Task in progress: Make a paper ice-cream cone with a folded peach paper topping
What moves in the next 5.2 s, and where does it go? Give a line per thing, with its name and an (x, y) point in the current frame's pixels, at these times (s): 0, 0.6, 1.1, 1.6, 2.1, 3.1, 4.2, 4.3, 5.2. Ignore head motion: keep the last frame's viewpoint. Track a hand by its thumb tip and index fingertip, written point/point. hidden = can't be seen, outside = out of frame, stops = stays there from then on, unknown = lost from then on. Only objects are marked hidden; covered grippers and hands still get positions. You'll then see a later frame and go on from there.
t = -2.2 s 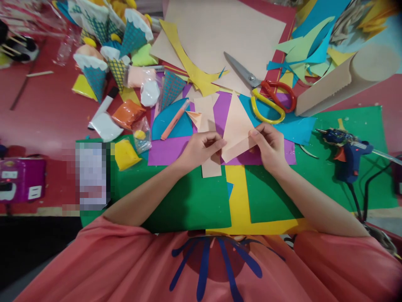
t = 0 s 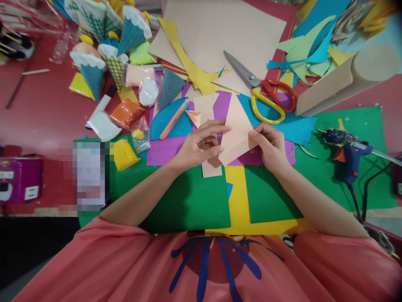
triangular peach paper piece: (236, 133) (239, 128) (233, 137) (233, 138) (236, 133) (238, 128) (236, 151) stops
left hand: (224, 148)/(230, 130) (228, 144)/(233, 128) (223, 137)/(226, 132) (222, 134)/(223, 132) (228, 143)/(228, 134) (224, 141)/(223, 129) (223, 154)/(228, 138) (223, 155)/(228, 139) (224, 140)/(224, 138)
right hand: (249, 129)/(253, 141) (251, 128)/(251, 136) (239, 141)/(234, 139) (241, 138)/(233, 137) (245, 135)/(237, 134) (240, 141)/(244, 128) (234, 162)/(233, 142) (235, 162)/(234, 146) (237, 146)/(237, 137)

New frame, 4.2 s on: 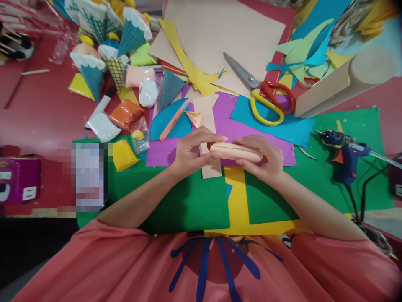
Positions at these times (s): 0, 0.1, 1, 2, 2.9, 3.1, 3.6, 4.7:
left hand: (222, 155)/(227, 139) (222, 156)/(227, 140) (224, 141)/(223, 139) (224, 137)/(224, 143) (223, 138)/(225, 143) (229, 142)/(227, 146) (229, 143)/(227, 146) (220, 137)/(216, 144)
right hand: (233, 162)/(233, 143) (234, 163)/(234, 147) (236, 147)/(237, 138) (236, 145)/(234, 143) (237, 143)/(236, 145) (236, 145)/(234, 146) (236, 145)/(234, 146) (238, 143)/(238, 145)

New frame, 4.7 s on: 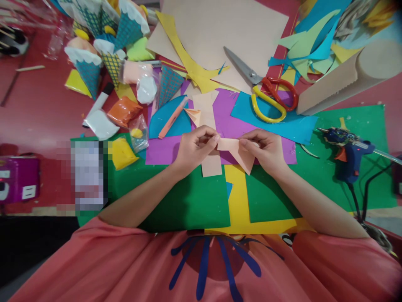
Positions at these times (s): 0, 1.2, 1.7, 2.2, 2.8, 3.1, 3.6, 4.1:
triangular peach paper piece: (239, 152) (239, 156) (238, 156) (238, 157) (237, 158) stops
left hand: (221, 135)/(217, 142) (228, 143)/(226, 149) (227, 143)/(226, 148) (226, 143)/(225, 149) (233, 147)/(226, 153) (231, 146)/(225, 153) (228, 145)/(225, 152) (228, 147)/(225, 154)
right hand: (239, 141)/(238, 143) (235, 146)/(234, 146) (235, 145)/(234, 144) (234, 147)/(233, 147) (233, 147)/(232, 148) stops

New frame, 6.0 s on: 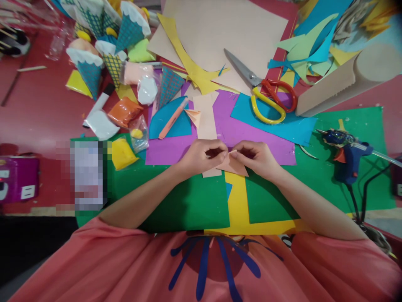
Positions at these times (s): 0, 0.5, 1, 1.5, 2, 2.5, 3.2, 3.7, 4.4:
triangular peach paper piece: (233, 165) (232, 166) (232, 167) (232, 168) (239, 158) (244, 154) (238, 165) (237, 171) (245, 161)
left hand: (224, 153)/(225, 157) (224, 154)/(224, 159) (226, 155)/(225, 160) (227, 155)/(225, 160) (225, 149)/(221, 154) (220, 141)/(216, 149) (224, 152)/(224, 157) (232, 162)/(227, 166) (217, 149)/(213, 153)
right hand: (230, 153)/(231, 157) (230, 154)/(233, 157) (229, 155)/(233, 159) (231, 155)/(233, 158) (242, 142)/(245, 147) (245, 140)/(249, 144) (239, 147)/(242, 153) (232, 160)/(234, 164) (246, 147)/(250, 149)

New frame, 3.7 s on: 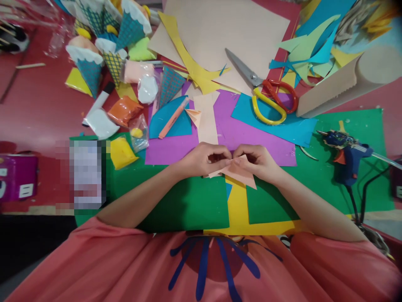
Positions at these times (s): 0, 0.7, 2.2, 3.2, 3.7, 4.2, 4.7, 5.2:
triangular peach paper piece: (237, 171) (245, 162) (228, 153) (234, 157) (233, 152) (231, 150) (233, 147) (224, 156)
scissors with red and yellow handles: (261, 85) (261, 85) (261, 85) (261, 85) (261, 85) (263, 83) (315, 40) (307, 126)
left hand: (232, 162)/(227, 166) (218, 149)/(213, 154) (215, 137)/(208, 146) (227, 150)/(230, 148) (221, 143)/(229, 137) (220, 142)/(228, 136) (223, 138)/(228, 131) (214, 147)/(215, 137)
right hand: (232, 161)/(234, 165) (247, 147)/(250, 150) (230, 156)/(227, 140) (236, 146)/(235, 139) (260, 115)/(259, 104) (266, 103)/(264, 78) (295, 57)/(288, 55) unknown

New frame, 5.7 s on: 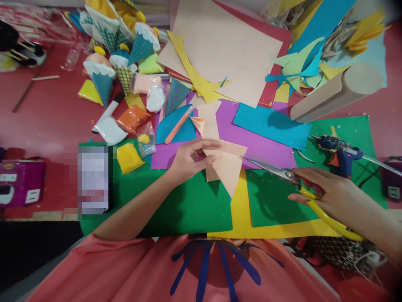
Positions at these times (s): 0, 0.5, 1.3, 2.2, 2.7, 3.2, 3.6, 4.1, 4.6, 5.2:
triangular peach paper piece: (227, 164) (229, 165) (230, 166) (230, 165) (231, 166) (232, 169) stops
scissors with red and yellow handles: (300, 182) (289, 179) (286, 179) (286, 178) (288, 177) (284, 178) (285, 178) (284, 177) (280, 177) (277, 176)
left hand: (217, 156)/(221, 147) (219, 160)/(225, 152) (220, 160)/(226, 152) (220, 161)/(227, 148) (221, 161)/(227, 148) stops
right hand: (291, 193)/(289, 174) (280, 191)/(280, 176) (277, 192)/(277, 173) (279, 190)/(276, 170) (281, 190)/(278, 168) (276, 190)/(275, 169) (276, 191)/(275, 172) (275, 190)/(273, 169) (272, 190)/(271, 175) (270, 191)/(268, 171)

